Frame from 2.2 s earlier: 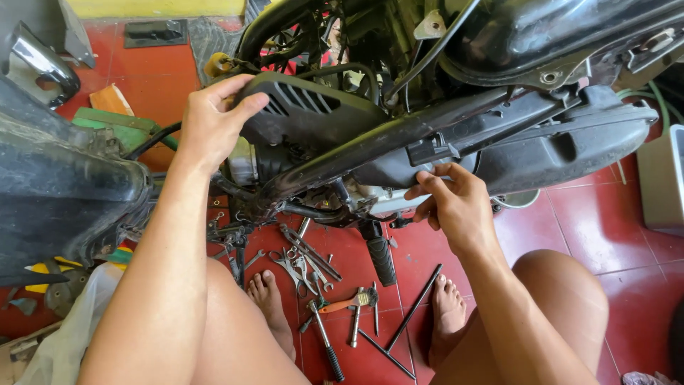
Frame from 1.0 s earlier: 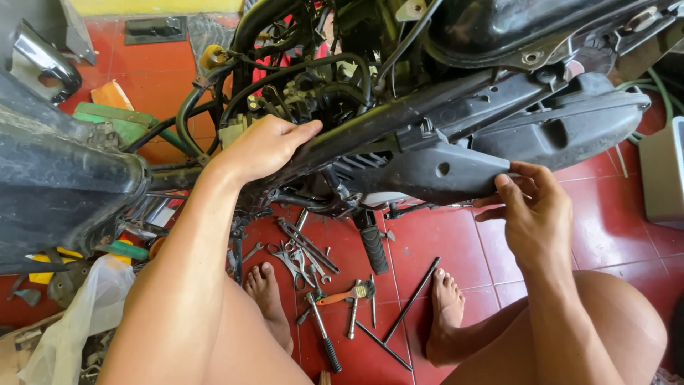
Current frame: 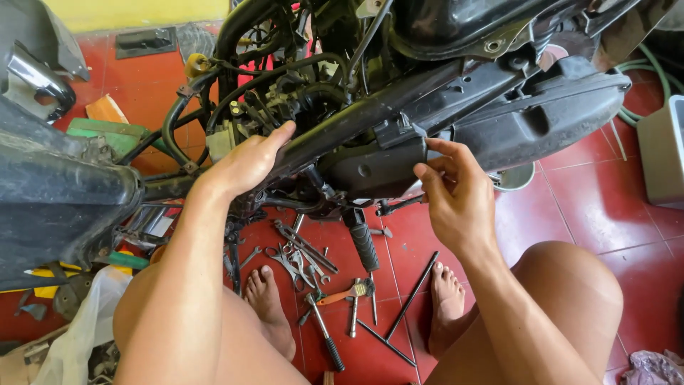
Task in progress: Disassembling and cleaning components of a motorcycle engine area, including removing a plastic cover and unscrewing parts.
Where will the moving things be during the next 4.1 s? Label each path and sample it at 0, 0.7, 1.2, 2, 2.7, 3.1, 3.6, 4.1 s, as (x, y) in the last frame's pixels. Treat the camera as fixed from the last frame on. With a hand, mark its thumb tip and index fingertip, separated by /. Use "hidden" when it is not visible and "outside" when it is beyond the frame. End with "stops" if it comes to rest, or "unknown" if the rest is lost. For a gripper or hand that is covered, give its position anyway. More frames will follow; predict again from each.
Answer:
black vented plastic cover: (351, 171) (362, 173) (354, 175) (352, 170) (365, 174) (362, 170) (374, 178) (389, 169)
left hand: (293, 126)/(292, 165) (305, 229)/(287, 219) (326, 223)/(328, 212) (310, 217)/(290, 205) (299, 216)/(281, 205) (298, 219)/(283, 209) (316, 229)/(296, 207) (328, 221)/(315, 207)
right hand: (423, 167)/(429, 142) (442, 170)/(448, 149) (431, 169)/(438, 143) (397, 186)/(405, 197) (411, 188)/(423, 193) (415, 179)/(425, 186) (426, 193)/(432, 194) (436, 190)/(466, 157)

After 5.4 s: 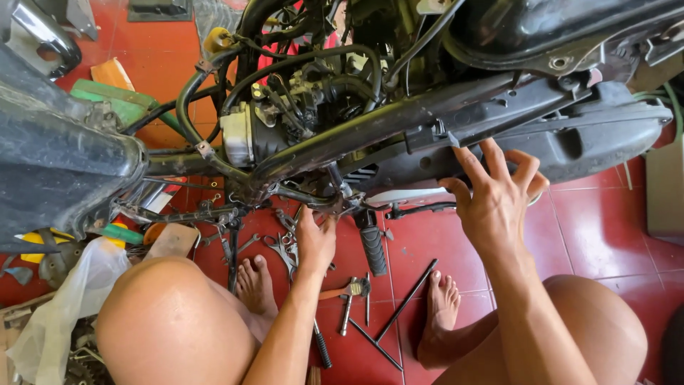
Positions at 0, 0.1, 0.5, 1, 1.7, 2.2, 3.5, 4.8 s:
black vented plastic cover: (402, 169) (402, 168) (400, 166) (404, 189) (401, 168) (400, 167) (402, 167) (403, 190)
right hand: (447, 180)/(459, 144) (451, 183)/(458, 147) (446, 183)/(457, 143) (448, 205)/(453, 174) (446, 183)/(462, 144) (446, 183)/(460, 143) (447, 197)/(474, 143) (434, 220)/(466, 177)

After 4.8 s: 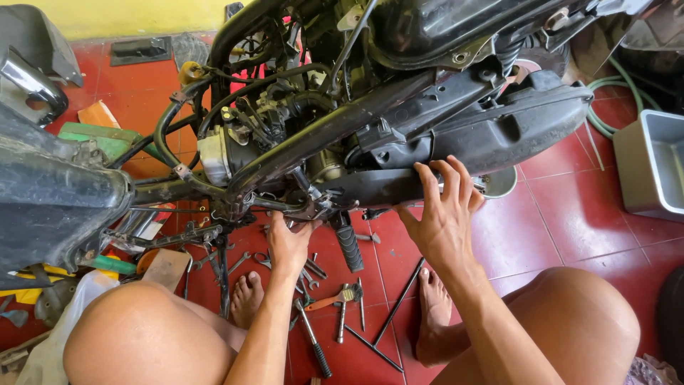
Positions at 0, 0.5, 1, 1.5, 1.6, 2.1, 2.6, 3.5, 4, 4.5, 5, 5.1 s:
black vented plastic cover: (370, 188) (370, 171) (364, 166) (361, 165) (363, 165) (365, 166) (365, 163) (366, 172) (368, 187) (367, 180) (374, 189) (374, 190)
left hand: (313, 223)/(288, 206) (311, 223)/(294, 212) (314, 222)/(295, 209) (313, 222)/(297, 207) (312, 223)/(298, 207) (313, 224)/(300, 209) (316, 222)/(300, 207) (308, 228)/(293, 214) (309, 214)/(285, 193) (314, 221)/(291, 205) (313, 210)/(285, 187) (312, 210)/(284, 189)
right hand: (399, 212)/(417, 167) (404, 182)/(418, 147) (403, 179)/(414, 135) (405, 181)/(418, 129) (405, 180)/(418, 129) (405, 184)/(437, 128) (400, 182)/(437, 136) (398, 191)/(437, 138) (397, 218)/(438, 182) (399, 204)/(440, 157) (416, 212)/(448, 194) (416, 212)/(448, 195)

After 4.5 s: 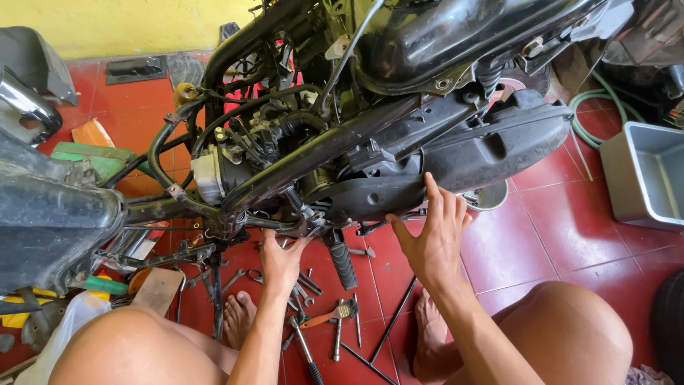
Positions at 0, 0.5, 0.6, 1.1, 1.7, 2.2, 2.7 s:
slim metal screwdriver: (357, 322) (357, 322) (357, 322) (357, 322) (360, 317) (385, 308) (459, 225)
left hand: (308, 238)/(285, 222) (306, 228)/(279, 205) (306, 227)/(278, 207) (296, 253)/(287, 251) (274, 244)/(267, 242) (380, 224)/(360, 176) (351, 199)/(351, 173)
right hand: (392, 221)/(430, 176) (409, 229)/(440, 211) (408, 229)/(439, 212) (434, 275)/(430, 283) (355, 327)/(365, 330) (409, 308)/(433, 294) (502, 240)/(490, 255)

